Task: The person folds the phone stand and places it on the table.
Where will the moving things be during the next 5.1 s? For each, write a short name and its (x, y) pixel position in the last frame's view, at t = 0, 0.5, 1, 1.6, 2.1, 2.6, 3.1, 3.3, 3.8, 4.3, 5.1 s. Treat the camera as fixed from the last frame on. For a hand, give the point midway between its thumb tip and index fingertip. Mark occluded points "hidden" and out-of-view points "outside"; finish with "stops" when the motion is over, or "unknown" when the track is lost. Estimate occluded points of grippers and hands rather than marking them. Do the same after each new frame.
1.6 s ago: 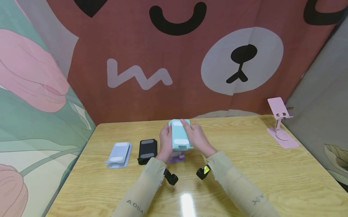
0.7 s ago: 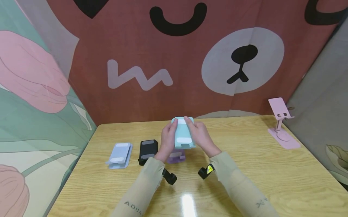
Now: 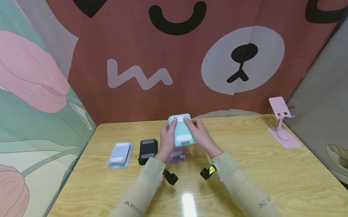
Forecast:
teal phone stand: (182, 130) (182, 131) (184, 133) (185, 135) (185, 135) (190, 136) (196, 139) (197, 142) (198, 147) stops
right hand: (188, 121) (186, 122) (187, 123) (187, 125) (188, 127) (193, 127) (199, 131) (200, 135) (201, 141) (203, 143) (205, 145)

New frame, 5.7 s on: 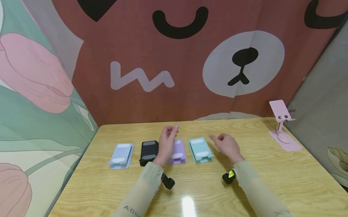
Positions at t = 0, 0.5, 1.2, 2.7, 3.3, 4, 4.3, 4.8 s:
pink phone stand: (281, 125) (281, 125) (276, 109) (276, 124) (271, 126) (268, 125) (269, 124) (267, 118)
right hand: (215, 140) (243, 127) (275, 112) (285, 117) (284, 119) (281, 116) (285, 112) (282, 103)

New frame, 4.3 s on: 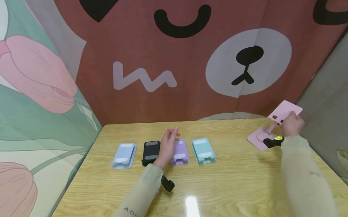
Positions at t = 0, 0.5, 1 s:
pink phone stand: (275, 125) (272, 119) (262, 112)
right hand: (292, 113) (289, 103) (277, 92)

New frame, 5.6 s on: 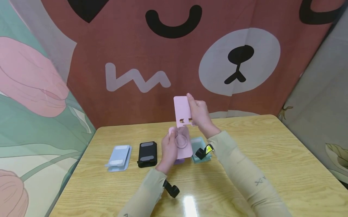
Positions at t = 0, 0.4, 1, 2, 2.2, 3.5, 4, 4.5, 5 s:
pink phone stand: (182, 127) (177, 132) (177, 136) stops
left hand: (177, 129) (170, 129) (171, 128) (172, 127) (176, 127) (173, 123) (173, 124) stops
right hand: (189, 103) (181, 117) (181, 123) (181, 127) (181, 126) (181, 125) (181, 125) (182, 126) (182, 128)

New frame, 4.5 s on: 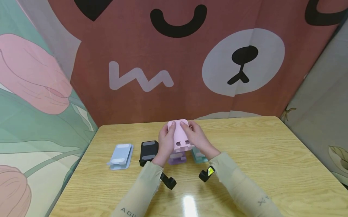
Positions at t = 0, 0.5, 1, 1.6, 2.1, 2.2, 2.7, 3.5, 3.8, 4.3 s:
pink phone stand: (180, 136) (181, 136) (181, 137) (189, 135) (199, 134) (202, 134) (222, 140) (227, 148) (227, 149) hidden
left hand: (176, 124) (177, 125) (178, 126) (179, 122) (176, 122) (175, 121) (170, 121) (167, 117) (167, 115) unknown
right hand: (184, 126) (185, 127) (185, 127) (192, 125) (204, 124) (207, 124) (226, 131) (231, 139) (232, 142) unknown

